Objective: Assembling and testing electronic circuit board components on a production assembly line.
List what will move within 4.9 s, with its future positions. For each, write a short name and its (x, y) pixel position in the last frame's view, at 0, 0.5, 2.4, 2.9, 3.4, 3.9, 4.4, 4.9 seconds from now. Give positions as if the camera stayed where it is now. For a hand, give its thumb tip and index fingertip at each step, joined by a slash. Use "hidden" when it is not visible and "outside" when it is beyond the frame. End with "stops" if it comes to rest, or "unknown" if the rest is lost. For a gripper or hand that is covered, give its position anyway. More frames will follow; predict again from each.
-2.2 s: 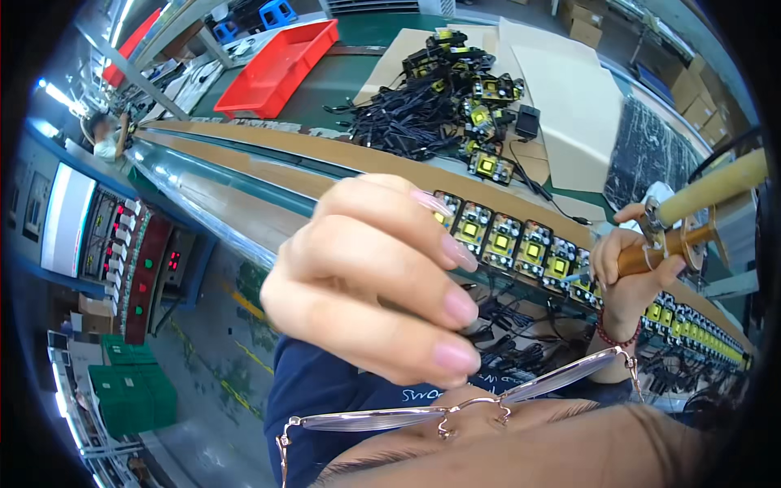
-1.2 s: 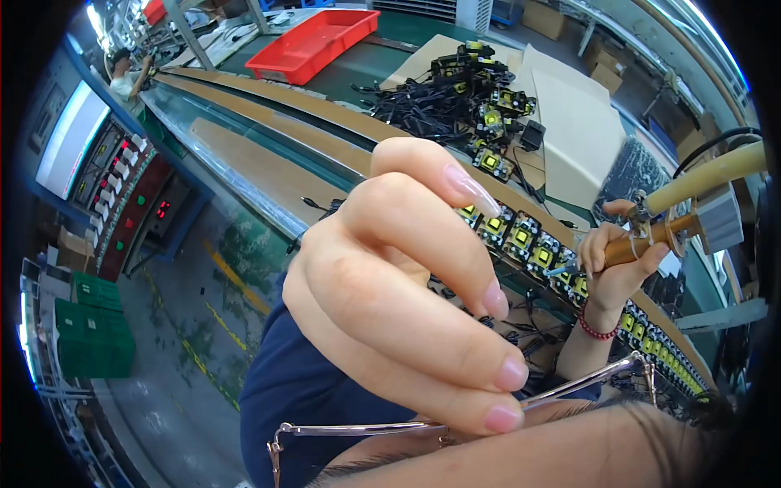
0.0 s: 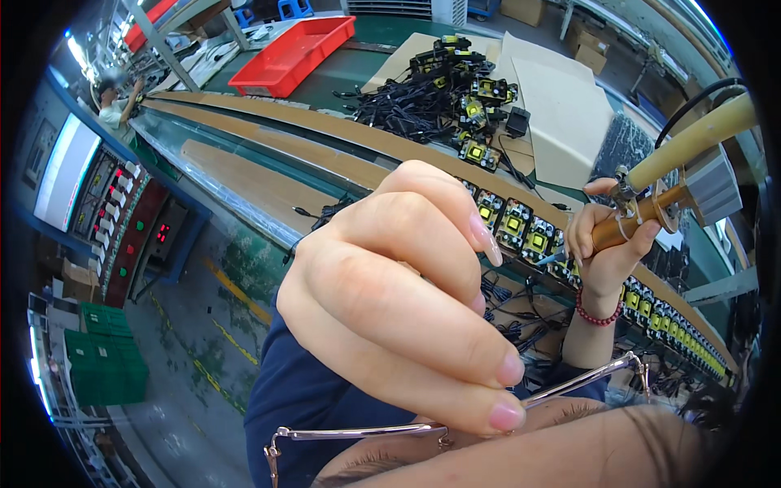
orange glue dispenser with hose: (641, 216) (642, 217) (666, 222) (666, 259) (666, 255) (689, 230) (672, 224) (674, 220)
left hand: (501, 405)/(507, 437) (518, 384)/(529, 380) (493, 234)/(467, 229) (522, 262)/(508, 249) (518, 265)/(506, 250) (520, 270)/(507, 254) stops
right hand: (660, 223)/(583, 184) (658, 227)/(583, 186) (680, 236)/(621, 205) (670, 262)/(634, 241) (666, 253)/(639, 239) (692, 234)/(659, 199) (681, 228)/(638, 213) (681, 227)/(641, 215)

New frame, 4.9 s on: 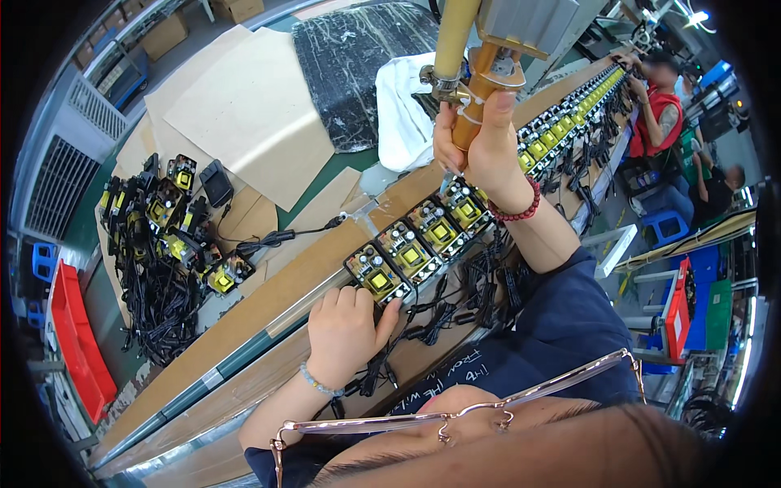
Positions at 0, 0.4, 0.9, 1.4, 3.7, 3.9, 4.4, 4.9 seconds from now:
orange glue dispenser with hose: (486, 83) (495, 81) (504, 79) (506, 79) (481, 93) (483, 94) (527, 109) (502, 172)
right hand: (510, 87)/(434, 120) (522, 86)/(452, 121) (529, 79)/(462, 111) (532, 82)/(467, 113) (498, 95)/(422, 130) (498, 97)/(421, 129) (559, 118)/(426, 137) (523, 179)/(421, 184)

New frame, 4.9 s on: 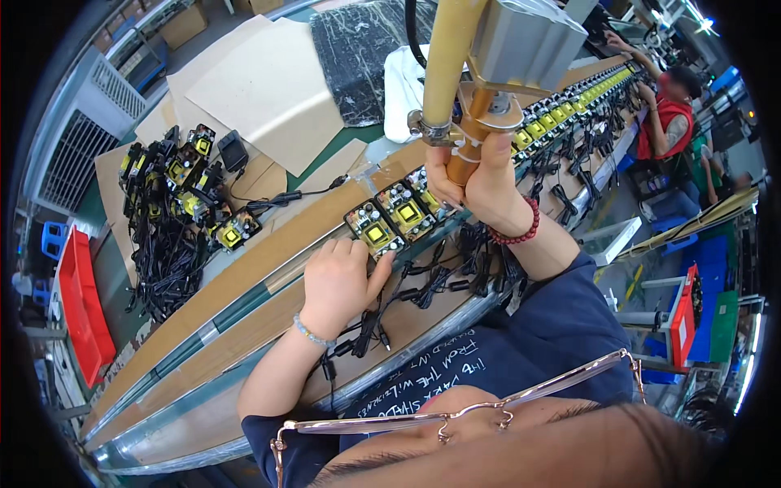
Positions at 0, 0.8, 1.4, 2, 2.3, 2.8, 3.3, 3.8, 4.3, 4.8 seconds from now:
orange glue dispenser with hose: (480, 122) (500, 114) (473, 111) (441, 69) (439, 67) (444, 66) (453, 60) (444, 60) (426, 96) (415, 95)
left hand: (388, 255)/(360, 263) (407, 240)/(378, 246) (408, 241)/(381, 246) (413, 257)/(387, 245) (415, 257)/(389, 243) (414, 258)/(389, 244) (413, 261)/(388, 245) (408, 262)/(384, 244) (414, 262)/(383, 235) (418, 260)/(386, 233)
right hand: (495, 122)/(412, 137) (546, 125)/(409, 143) (523, 114)/(397, 139) (488, 67)/(384, 97) (495, 67)/(396, 106) (497, 61)/(408, 102) (491, 62)/(416, 101) (478, 58)/(404, 96) (487, 98)/(351, 129) (470, 98)/(369, 137)

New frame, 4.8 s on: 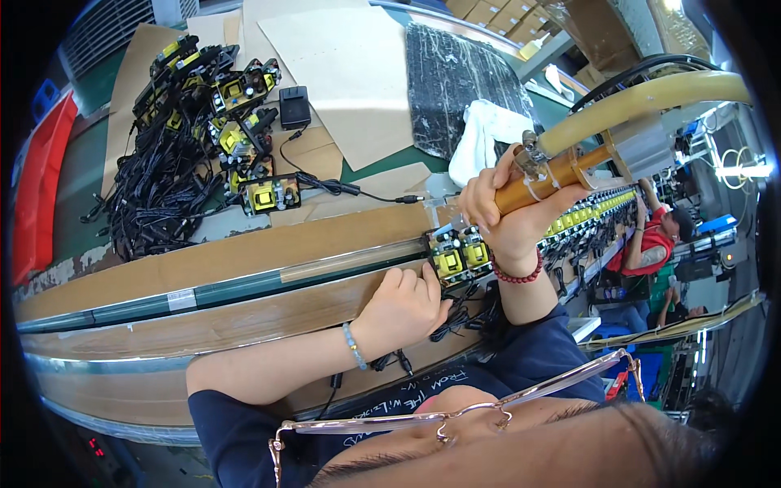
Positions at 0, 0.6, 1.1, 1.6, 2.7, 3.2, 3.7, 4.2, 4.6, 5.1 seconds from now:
orange glue dispenser with hose: (555, 174) (556, 171) (539, 162) (516, 161) (515, 223) (569, 146) (511, 133) (399, 123) stops
row of adapter circuit boards: (561, 223) (561, 223) (561, 223) (561, 223) (561, 223) (561, 223) (561, 223) (608, 257) (604, 250) (571, 245)
left hand: (447, 299)/(427, 265) (446, 300)/(428, 266) (436, 301)/(426, 266) (436, 298)/(425, 266) (434, 296)/(421, 264) (434, 295)/(421, 263) (433, 306)/(415, 264) (399, 345)/(383, 305) (402, 336)/(388, 311) (359, 319)/(350, 295)
right hand: (591, 200)/(494, 181) (597, 196)/(502, 179) (582, 181)/(495, 172) (567, 169)/(487, 168) (579, 262)/(477, 208) (631, 184)/(543, 119) (507, 164)/(506, 180) (403, 282)/(413, 273) (385, 283)/(393, 269) (417, 244)/(430, 242)

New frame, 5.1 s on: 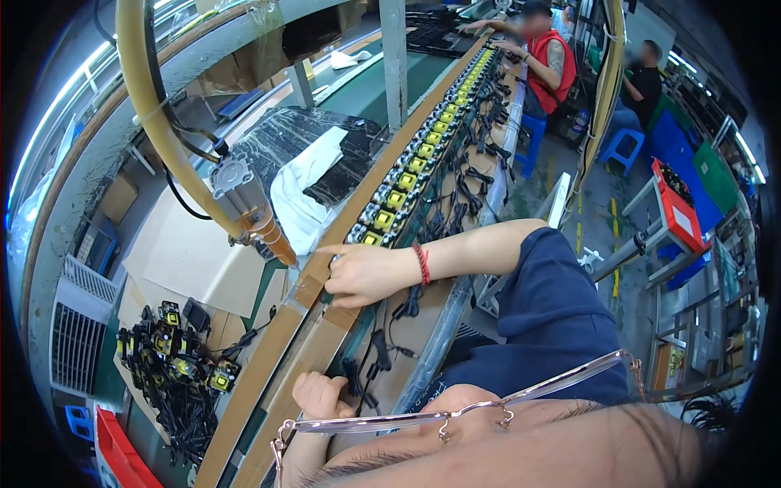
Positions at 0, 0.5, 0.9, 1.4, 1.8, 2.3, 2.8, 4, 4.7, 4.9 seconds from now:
adapter circuit board with cable: hidden hidden hidden hidden hidden (125, 356) (129, 339) (287, 381) stops
adapter circuit board with cable: hidden hidden hidden hidden hidden (166, 332) (166, 339) (301, 355) stops
adapter circuit board with cable: hidden hidden hidden hidden hidden hidden hidden hidden (152, 336) (138, 345)
left hand: (358, 393)/(341, 381) (334, 398)/(319, 386) (335, 388)/(327, 383) (327, 373)/(323, 371) (323, 383)/(313, 384) (130, 352)/(133, 352) (133, 349)/(124, 347) (240, 372)/(238, 355) (158, 326)/(155, 344) (147, 333)/(150, 346)
right hand: (338, 303)/(346, 291) (350, 252)/(361, 245) (349, 239)/(336, 268) (337, 257)/(314, 303) (294, 337)/(297, 374) (161, 319)/(174, 312) (162, 340)/(169, 331) (229, 339)/(236, 327) (166, 352)/(175, 334) (164, 347)/(164, 332)

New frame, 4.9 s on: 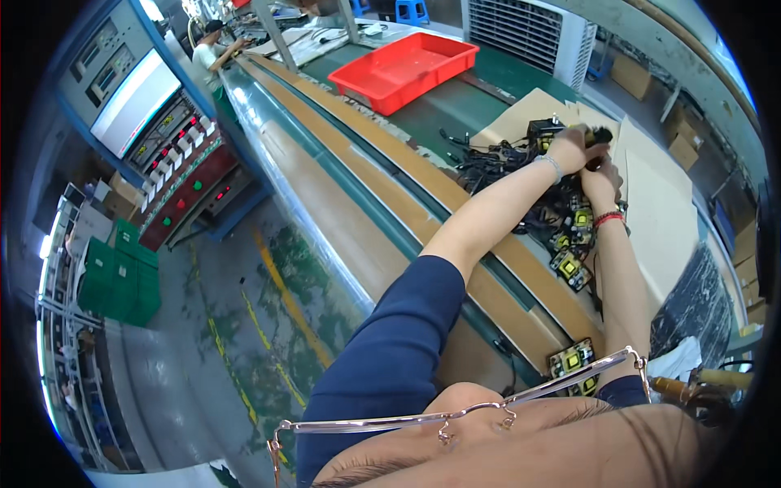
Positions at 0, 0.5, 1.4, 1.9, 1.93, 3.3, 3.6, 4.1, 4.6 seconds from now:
adapter circuit board with cable: (596, 137) (567, 106) (560, 352) hidden hidden (550, 352) stops
adapter circuit board with cable: (594, 166) (705, 176) (597, 397) (592, 387) (592, 387) (592, 387) (592, 387) (592, 387) hidden
adapter circuit board with cable: (570, 270) (570, 270) (570, 270) (567, 271) (567, 269) (627, 459) (619, 441) (623, 439) (636, 431)
adapter circuit board with cable: hidden hidden hidden (600, 202) (597, 199) (559, 84) (541, 133) (615, 113) (627, 122)
left hand: (601, 149)/(582, 143) (625, 139)/(543, 14) (561, 330)/(571, 302) (573, 215)/(581, 212) (570, 216)/(576, 213) (590, 98)/(586, 96) (560, 146)/(544, 134) (638, 145)/(623, 111) (650, 166)/(637, 125)
right hand: (583, 164)/(594, 166) (696, 193)/(736, 198) (620, 405)/(630, 393) (567, 272)/(584, 267) (566, 272)/(584, 268) (625, 443)/(639, 423) (616, 422)/(628, 405) (614, 416)/(629, 397) (515, 199)/(519, 199)

